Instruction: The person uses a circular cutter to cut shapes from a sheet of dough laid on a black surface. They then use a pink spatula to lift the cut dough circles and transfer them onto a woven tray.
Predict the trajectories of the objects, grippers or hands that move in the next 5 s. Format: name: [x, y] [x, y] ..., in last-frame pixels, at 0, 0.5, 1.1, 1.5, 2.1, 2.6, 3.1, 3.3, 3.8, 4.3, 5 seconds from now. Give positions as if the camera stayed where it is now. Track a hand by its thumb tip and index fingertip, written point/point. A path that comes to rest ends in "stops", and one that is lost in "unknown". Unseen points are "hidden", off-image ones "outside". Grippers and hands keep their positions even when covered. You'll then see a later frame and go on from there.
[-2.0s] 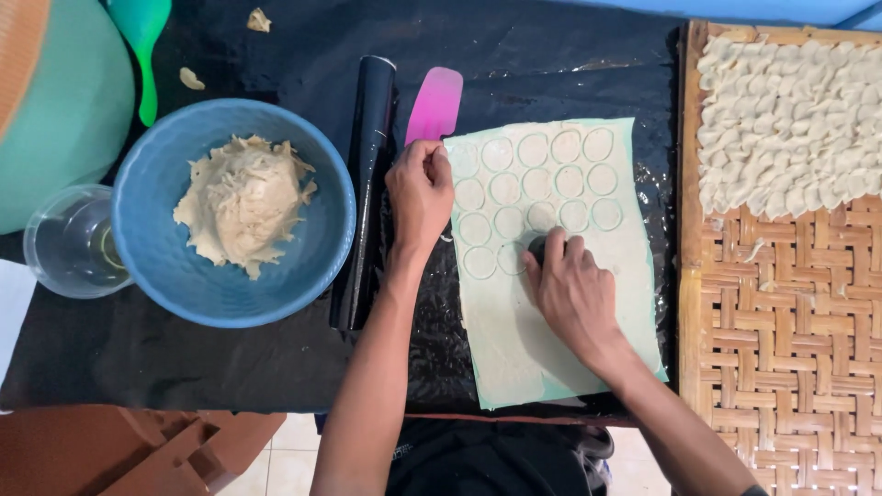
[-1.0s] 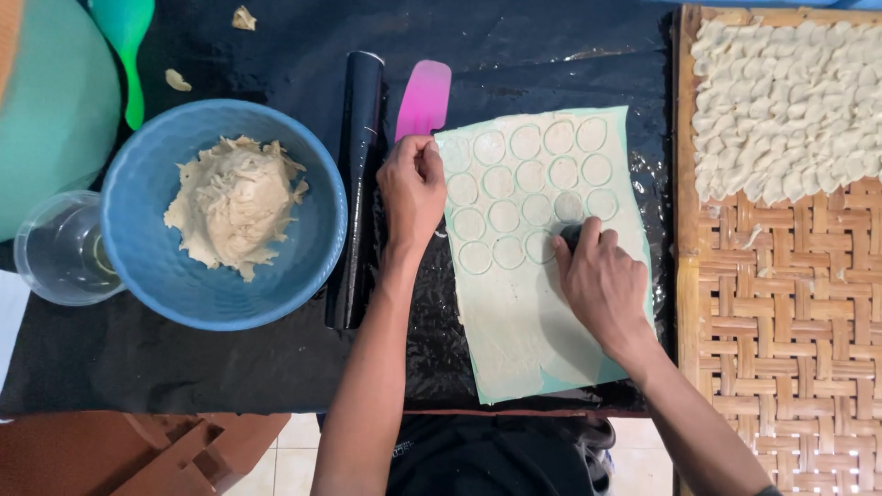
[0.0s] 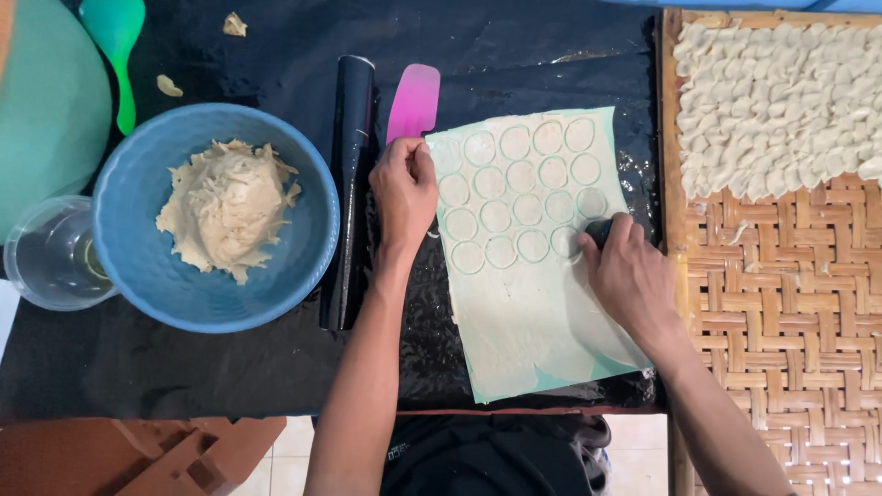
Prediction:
small black circular cutter: [599, 233] [604, 231] [572, 401] [523, 310] [452, 257] [481, 266] [463, 291] [463, 286] [525, 252] [497, 248] [549, 242]
dough sheet on green plastic mat: [535, 255] [535, 255] [537, 250] [527, 216] stops
left hand: [422, 147]/[422, 148] [423, 148]/[423, 149] [423, 139]/[423, 139] [411, 139]/[417, 125] [417, 140]/[415, 130] [416, 141]/[418, 130] [417, 143]/[416, 129] [418, 141]/[418, 128] [422, 150]/[425, 121] [422, 148]/[418, 130] [424, 146]/[406, 132]
right hand: [579, 236]/[616, 233] [595, 234]/[625, 234] [566, 405]/[582, 386] [508, 324]/[536, 292] [439, 273]/[466, 242] [468, 281]/[494, 250] [451, 309]/[472, 272] [451, 301]/[477, 271] [511, 265]/[538, 234] [481, 262]/[512, 240] [534, 248]/[565, 228]

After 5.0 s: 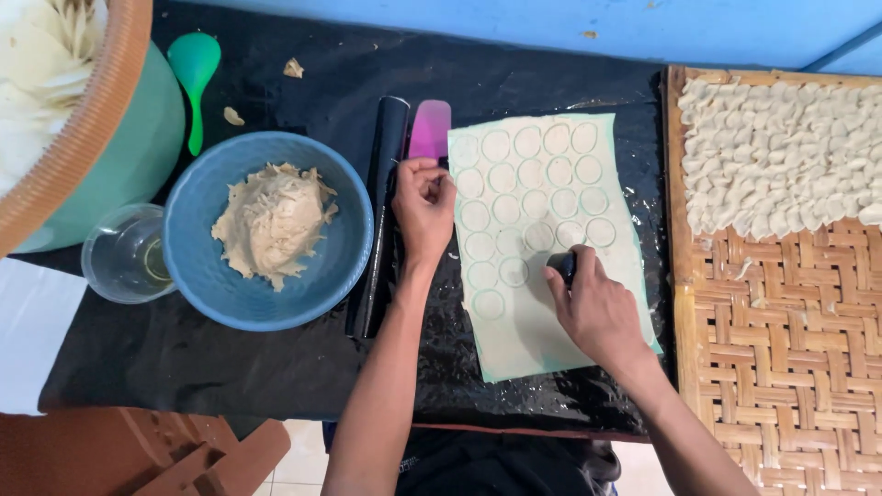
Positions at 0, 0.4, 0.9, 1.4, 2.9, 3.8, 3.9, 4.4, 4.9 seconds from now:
small black circular cutter: [562, 267] [514, 301] [509, 297] [540, 266] [544, 303] [580, 295] [593, 290] [569, 259] [567, 259]
dough sheet on green plastic mat: [546, 247] [546, 247] [546, 247] [546, 247] [547, 248] [560, 228] stops
left hand: [450, 178]/[434, 165] [445, 179]/[431, 167] [444, 178]/[430, 167] [445, 178]/[432, 168] [448, 180]/[434, 172] [458, 202]/[450, 169] [458, 197]/[445, 171] [454, 189]/[437, 175] [453, 190]/[436, 178]
right hand: [548, 272]/[577, 256] [503, 314]/[527, 284] [496, 307]/[528, 289] [524, 276]/[553, 263] [531, 313]/[562, 297] [566, 299]/[597, 289] [577, 294]/[608, 283] [555, 269]/[585, 254] [554, 264]/[586, 259]

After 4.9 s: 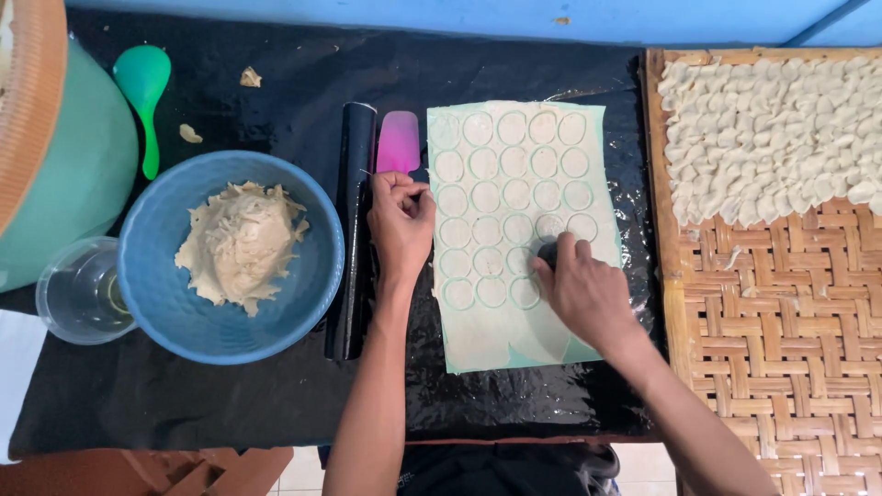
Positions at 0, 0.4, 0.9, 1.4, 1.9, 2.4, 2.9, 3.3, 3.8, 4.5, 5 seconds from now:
small black circular cutter: [549, 255] [556, 289] [553, 288] [576, 281] [571, 249] [571, 252] [577, 283] [579, 283] [596, 317] [579, 316] [559, 316]
left hand: [428, 193]/[409, 182] [428, 192]/[410, 181] [429, 190]/[417, 178] [433, 192]/[427, 185] [419, 184]/[418, 175] [423, 184]/[420, 175] [423, 185]/[421, 177] stops
right hand: [536, 261]/[567, 254] [544, 300]/[571, 277] [537, 295]/[570, 284] [562, 285]/[593, 278] [555, 258]/[589, 246] [558, 255]/[591, 254] [562, 291]/[599, 287] [569, 290]/[600, 286] [578, 322]/[616, 321] [565, 326]/[599, 309] [546, 327]/[578, 315]

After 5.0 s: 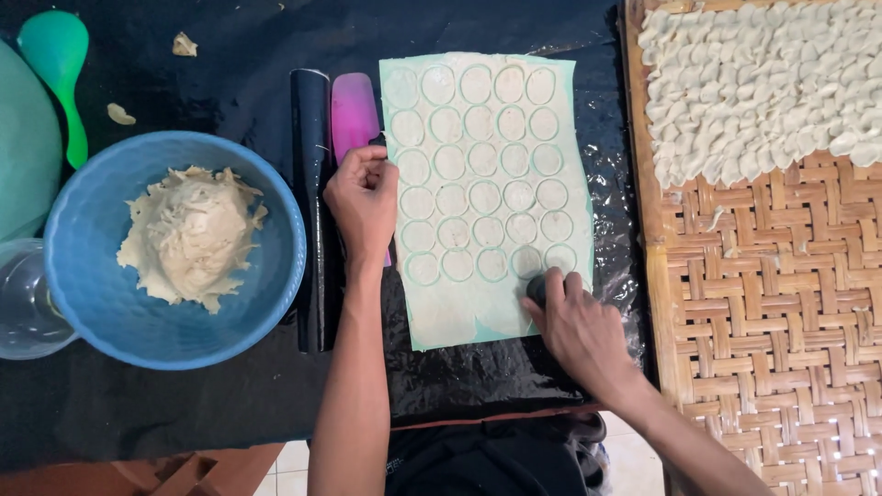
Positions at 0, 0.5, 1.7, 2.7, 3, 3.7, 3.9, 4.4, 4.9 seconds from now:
small black circular cutter: [539, 289] [516, 295] [479, 294] [453, 309] [450, 310] [413, 315] [418, 312] [601, 152] [608, 69]
dough sheet on green plastic mat: [488, 200] [488, 202] [476, 203] [439, 215] [454, 236] stops
left hand: [389, 162]/[387, 155] [390, 163]/[386, 155] [387, 165]/[382, 157] [385, 162]/[378, 155] [384, 164]/[376, 155] [385, 164]/[380, 155] [387, 162]/[382, 154] [391, 157]/[396, 152] [416, 197]/[392, 173]
right hand: [526, 301]/[558, 286] [501, 307]/[532, 286] [467, 306]/[502, 285] [444, 325]/[472, 293] [446, 328]/[466, 288] [413, 335]/[428, 296] [411, 330]/[432, 292] [582, 155]/[625, 120] [354, 180]/[352, 164]

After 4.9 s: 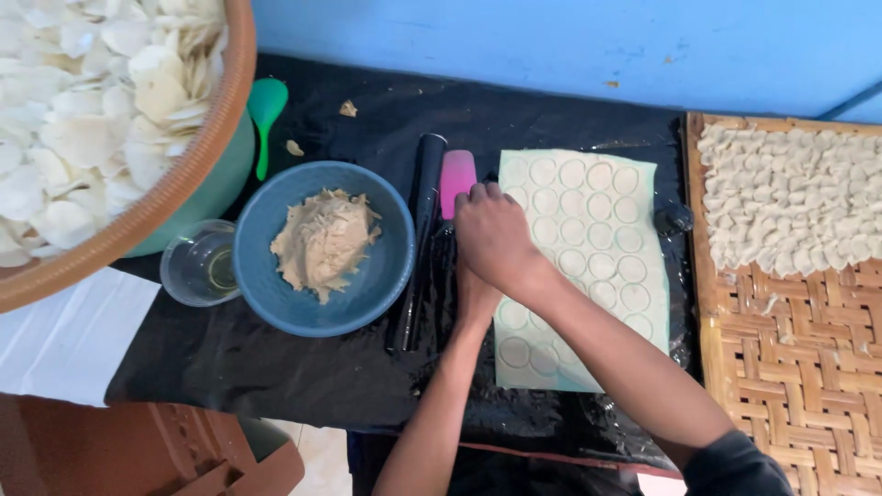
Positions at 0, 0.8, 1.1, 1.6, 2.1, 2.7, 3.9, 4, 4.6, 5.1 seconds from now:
pink spatula: [458, 183] [561, 135] [674, 224] [595, 245] [592, 273] [592, 271] [570, 269] [568, 270] [714, 297] [757, 327]
cut dough circle: [540, 230] [540, 230] [540, 230] [540, 230] [540, 230] [540, 230] [539, 242] [540, 242] [697, 248] [746, 282]
left hand: [509, 246]/[491, 223] [493, 243]/[494, 230] [498, 248]/[503, 239] [489, 225]/[516, 224] [497, 230]/[521, 223] [503, 229]/[524, 222] [507, 235]/[523, 225] [507, 235]/[525, 225] [490, 242]/[507, 231] [493, 239]/[512, 229]
right hand: [467, 222]/[467, 210] [565, 173]/[570, 158] [689, 248]/[695, 250] [618, 283]/[614, 275] [613, 310]/[620, 294] [610, 314]/[607, 312] [593, 312]/[599, 310] [595, 304]/[596, 313] [724, 339]/[715, 352] [770, 368]/[757, 376]

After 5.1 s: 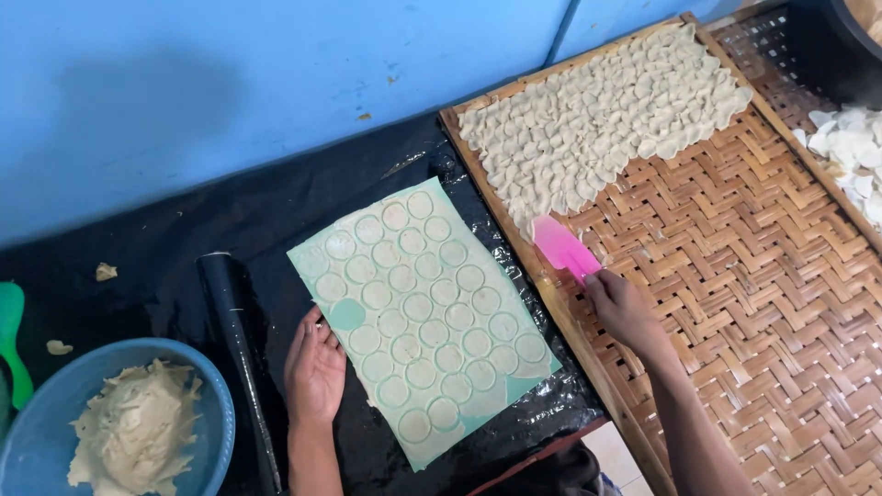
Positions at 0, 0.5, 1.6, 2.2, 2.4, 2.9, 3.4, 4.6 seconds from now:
pink spatula: [568, 251] [580, 245] [426, 322] [423, 318] [420, 319] [411, 334] [516, 272] [481, 287]
cut dough circle: [364, 340] [364, 340] [364, 340] [364, 340] [364, 340] [356, 340] [474, 255] [531, 222]
right hand: [590, 280]/[589, 288] [594, 283]/[606, 287] [464, 353]/[473, 344] [461, 345]/[470, 338] [458, 344]/[466, 336] [450, 350]/[455, 353] [544, 306]/[545, 325] [519, 326]/[520, 316]

